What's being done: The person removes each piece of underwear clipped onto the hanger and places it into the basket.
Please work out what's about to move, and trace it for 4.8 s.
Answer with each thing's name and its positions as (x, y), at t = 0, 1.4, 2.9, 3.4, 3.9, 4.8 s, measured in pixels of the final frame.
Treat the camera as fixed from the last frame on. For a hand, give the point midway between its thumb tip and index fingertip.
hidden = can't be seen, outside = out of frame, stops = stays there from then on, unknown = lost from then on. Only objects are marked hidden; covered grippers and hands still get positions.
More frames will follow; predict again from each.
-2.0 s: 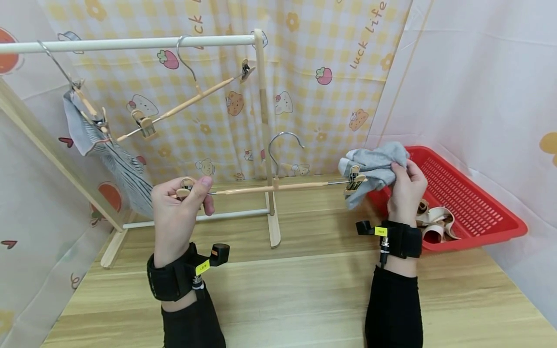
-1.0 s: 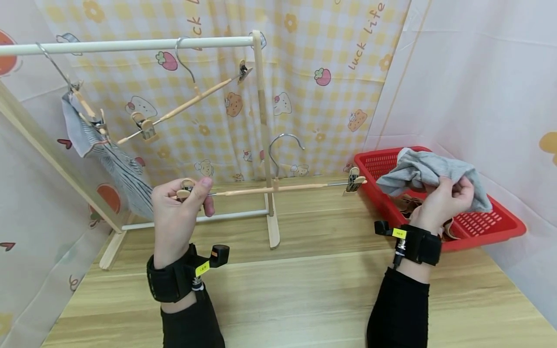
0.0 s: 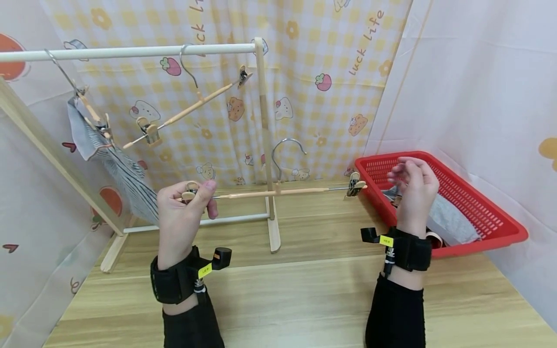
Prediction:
wooden clip hanger: (278, 192) (282, 188) (280, 187) (280, 186) (278, 183) (238, 158)
left hand: (207, 195) (212, 193) (212, 191) (213, 192) (203, 189) (157, 188)
right hand: (403, 158) (355, 176) (350, 172) (350, 170) (352, 160) (365, 160)

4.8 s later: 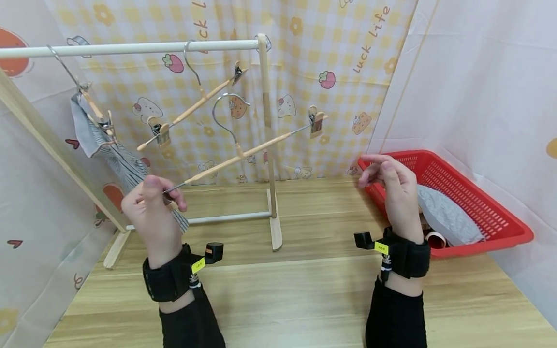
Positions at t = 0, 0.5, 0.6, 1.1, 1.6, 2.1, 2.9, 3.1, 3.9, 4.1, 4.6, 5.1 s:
wooden clip hanger: (241, 157) (197, 146) (190, 146) (191, 139) (218, 118) (215, 108) (212, 96) (215, 94) (228, 99) (225, 98) stops
left hand: (160, 187) (112, 203) (109, 206) (126, 189) (180, 166) (181, 158) (181, 135) (187, 133) (193, 138) (191, 139) (155, 167) (154, 168)
right hand: (370, 159) (367, 161) (367, 161) (372, 160) (372, 162) (374, 162) (362, 165) (361, 164) (359, 166) (359, 166) (353, 165) (326, 166)

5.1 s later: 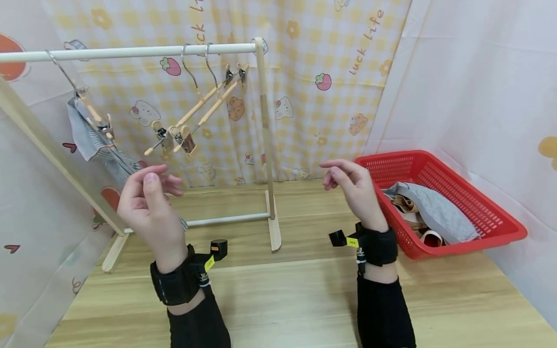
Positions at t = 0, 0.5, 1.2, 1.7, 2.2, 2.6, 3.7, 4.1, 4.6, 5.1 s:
wooden clip hanger: (91, 110) (91, 110) (91, 110) (91, 110) (89, 108) (87, 107) (81, 106) (95, 132) (114, 151) (135, 156)
striped boxer shorts: (114, 160) (114, 160) (114, 160) (114, 160) (150, 200) (135, 175) (131, 160) (138, 174) (154, 198) (160, 209)
left hand: (153, 170) (146, 173) (127, 175) (90, 134) (96, 113) (81, 115) (87, 135) (98, 160) (109, 174) (120, 177)
right hand: (324, 167) (267, 136) (250, 125) stops

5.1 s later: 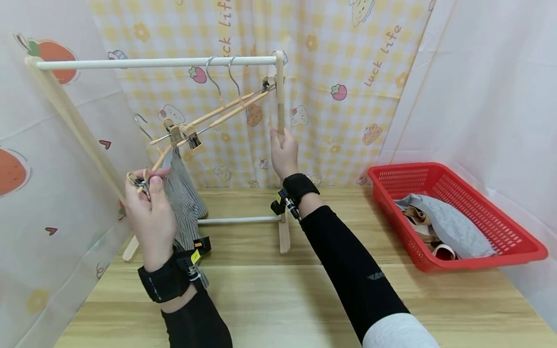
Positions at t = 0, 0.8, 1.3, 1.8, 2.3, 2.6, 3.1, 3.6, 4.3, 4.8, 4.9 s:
wooden clip hanger: (165, 153) (187, 161) (204, 174) (221, 185) (227, 187) (227, 186) (229, 185) (232, 187) (274, 180) (282, 179) (286, 180)
striped boxer shorts: (184, 201) (195, 201) (207, 208) (215, 212) (220, 216) (219, 216) (222, 220) (230, 227) (282, 226) (290, 228) (292, 228)
left hand: (151, 171) (160, 175) (170, 177) (188, 178) (194, 182) (192, 186) (180, 199) (151, 207) (173, 193) (203, 179) (210, 180)
right hand: (268, 132) (373, 157) (402, 164) (404, 166) (400, 165) (397, 165) (389, 165) (380, 164) (357, 166) (366, 169) (368, 170)

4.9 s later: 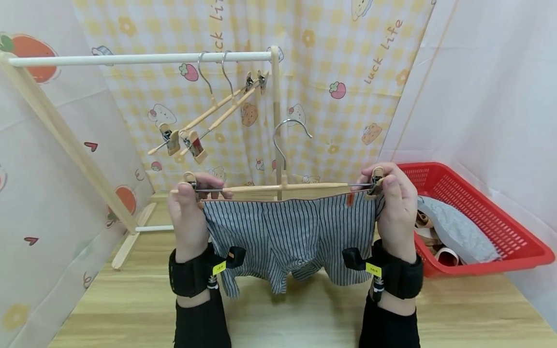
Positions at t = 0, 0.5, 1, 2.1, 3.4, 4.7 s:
wooden clip hanger: (285, 187) (297, 190) (296, 190) (293, 187) stops
left hand: (201, 187) (219, 193) (218, 189) stops
right hand: (373, 173) (386, 177) (379, 175) (370, 177) stops

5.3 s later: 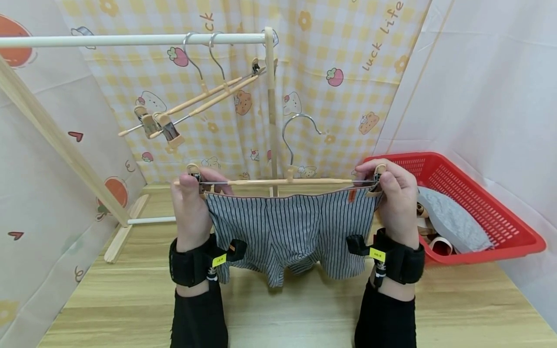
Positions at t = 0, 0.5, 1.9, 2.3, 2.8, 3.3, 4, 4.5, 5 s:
striped boxer shorts: (292, 233) (292, 234) (293, 236) (293, 236) (293, 238) (293, 238) (294, 238) (294, 238) (256, 266)

